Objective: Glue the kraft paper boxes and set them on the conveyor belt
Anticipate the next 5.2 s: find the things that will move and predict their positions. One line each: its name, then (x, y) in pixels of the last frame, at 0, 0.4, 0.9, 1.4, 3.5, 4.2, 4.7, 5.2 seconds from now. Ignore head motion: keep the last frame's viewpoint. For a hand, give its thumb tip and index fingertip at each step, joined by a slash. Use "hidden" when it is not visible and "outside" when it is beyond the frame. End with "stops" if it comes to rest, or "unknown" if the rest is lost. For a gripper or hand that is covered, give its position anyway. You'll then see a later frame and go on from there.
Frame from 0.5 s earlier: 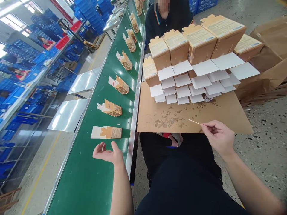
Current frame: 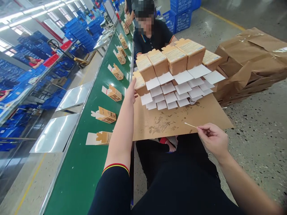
thin glue stick: (191, 125) (199, 102) (195, 104) (162, 132) (241, 128) (226, 142) (228, 137) (229, 132)
kraft paper box: (140, 84) (123, 95) (144, 118) (147, 119) (130, 111) stops
left hand: (137, 78)/(138, 83) (123, 96)/(125, 92) (149, 122)/(141, 117) (152, 123)/(143, 118) (125, 137)/(116, 137) (185, 128)/(190, 125) (185, 129)/(191, 126) (177, 133)/(181, 130)
right hand: (196, 127)/(197, 131) (203, 104)/(202, 107) (195, 106)/(195, 109) (164, 131)/(166, 136) (248, 129)/(243, 131) (228, 139)/(231, 148) unknown

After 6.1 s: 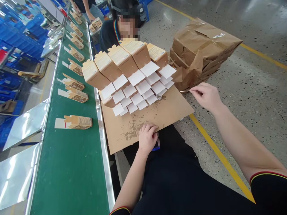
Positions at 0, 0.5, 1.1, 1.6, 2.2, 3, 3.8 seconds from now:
thin glue stick: (185, 91) (163, 95) (183, 102) (180, 100) (164, 95) (145, 124) (156, 121)
kraft paper box: (107, 99) (107, 99) (107, 99) (98, 103) (111, 128) (113, 125) (121, 125)
left hand: (153, 133)/(158, 128) (145, 140)/(145, 137) (90, 100)/(95, 103) (95, 102)/(99, 100) (122, 129)/(116, 125) (125, 124)/(118, 122) (139, 126)/(122, 123)
right hand: (190, 91)/(189, 95) (165, 95)/(165, 99) (181, 103)/(182, 102) (178, 103)/(179, 100) (166, 95)/(165, 97) (149, 124)/(148, 128) (161, 123)/(160, 125)

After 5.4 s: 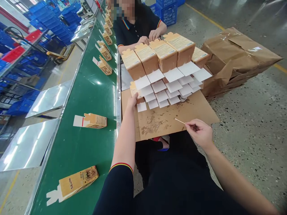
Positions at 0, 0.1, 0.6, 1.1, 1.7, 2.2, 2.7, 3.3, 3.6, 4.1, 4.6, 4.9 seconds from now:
thin glue stick: (180, 121) (181, 121) (157, 125) (157, 129) (169, 130) (176, 124) (186, 110) (184, 98) (186, 100) (159, 126) (166, 127) (172, 129)
kraft paper box: (136, 93) (129, 97) (137, 119) (139, 120) (139, 120) (97, 120) (107, 77) stops
kraft paper box: (133, 64) (133, 64) (133, 64) (133, 64) (133, 64) (133, 64) (133, 64) (107, 69) (124, 114) (138, 120) (144, 122) (147, 122)
left hand: (138, 91)/(135, 91) (132, 98)/(130, 96) (144, 122)/(132, 118) (148, 123)/(132, 119) (146, 124)/(130, 122) (111, 120)/(87, 126) (128, 59)/(125, 60) (109, 78)/(107, 66) (133, 122)/(126, 109) (146, 123)/(133, 123) (153, 126)/(141, 121) (154, 127)/(142, 121)
right hand: (184, 123)/(185, 127) (185, 124)/(185, 127) (160, 127)/(160, 131) (161, 132)/(162, 136) (174, 132)/(174, 136) (181, 126)/(181, 129) (189, 114)/(188, 117) (182, 99)/(187, 103) (190, 102)/(189, 105) (162, 127)/(161, 131) (172, 130)/(170, 134) (177, 131)/(176, 135)

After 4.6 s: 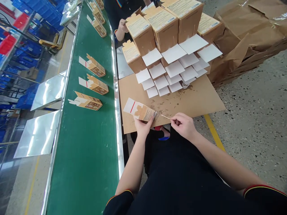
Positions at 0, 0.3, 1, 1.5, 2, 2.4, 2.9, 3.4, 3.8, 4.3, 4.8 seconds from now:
thin glue stick: (166, 117) (172, 118) (171, 114) (185, 108) (196, 94) (187, 85) (171, 106) (155, 124) (169, 120) (174, 120) (171, 117)
kraft paper box: (142, 112) (145, 112) (93, 135) (86, 100) stops
kraft paper box: (133, 57) (133, 57) (133, 57) (133, 57) (123, 57) (128, 106) (134, 110) (135, 113) (142, 115) (124, 121) (90, 134)
left hand: (153, 115)/(140, 111) (154, 117)/(142, 111) (109, 132)/(94, 138) (113, 78)/(109, 76) (124, 58)/(125, 60) (134, 110)/(130, 102) (140, 113)/(134, 110) (144, 115)/(133, 111) (152, 119)/(137, 117) (136, 120)/(120, 123) (107, 129)/(93, 135)
right hand: (172, 120)/(170, 124) (178, 121)/(176, 124) (175, 115)/(176, 119) (190, 110)/(190, 113) (201, 99)/(200, 102) (184, 86)/(193, 90) (177, 108)/(175, 111) (159, 124)/(159, 129) (176, 123)/(174, 127) (180, 122)/(179, 126) (176, 118)/(176, 122)

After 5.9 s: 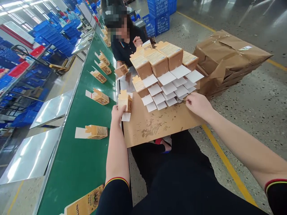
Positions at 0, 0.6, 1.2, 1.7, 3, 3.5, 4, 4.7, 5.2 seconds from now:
thin glue stick: (184, 100) (180, 105) (160, 121) (171, 121) (182, 99) (182, 99) (186, 100) (175, 114) (160, 130)
kraft paper box: (125, 102) (136, 121) (141, 117) (147, 116) (89, 168) (98, 123) stops
kraft paper box: hidden hidden hidden hidden (124, 61) (124, 61) (128, 84) (134, 119) (140, 121)
left hand: (127, 104)/(121, 106) (143, 127)/(133, 118) (148, 121)/(138, 116) (155, 124)/(144, 119) (102, 172)/(77, 185) (110, 129)/(96, 131) unknown
right hand: (187, 101)/(188, 105) (185, 107)/(182, 110) (163, 123)/(162, 127) (176, 124)/(175, 126) (185, 100)/(188, 103) (184, 100)/(186, 103) (192, 102)/(190, 103) (180, 116)/(178, 117) (162, 132)/(162, 136)

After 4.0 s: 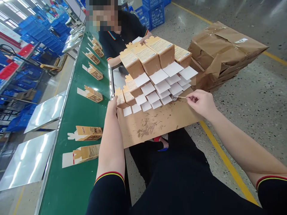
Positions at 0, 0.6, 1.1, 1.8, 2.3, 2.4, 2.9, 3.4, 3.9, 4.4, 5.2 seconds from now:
thin glue stick: (181, 97) (170, 112) (156, 129) (170, 128) (175, 123) (173, 122) (181, 100) (177, 98) (180, 97) (159, 124) (157, 128)
kraft paper box: (120, 82) (128, 120) (134, 121) (142, 122) (102, 142) (82, 159) (87, 133) stops
kraft paper box: (129, 96) (129, 96) (129, 96) (129, 96) (129, 96) (129, 96) (129, 96) (128, 95) (128, 120) (134, 120) (138, 121)
right hand: (187, 99)/(186, 101) (175, 114)/(174, 115) (159, 130)/(159, 134) (175, 130)/(174, 133) (179, 126)/(179, 129) (178, 124)/(178, 127) (186, 103)/(186, 106) (175, 99)/(180, 102) (184, 99)/(184, 103) (163, 125)/(163, 127) (162, 130)/(160, 133)

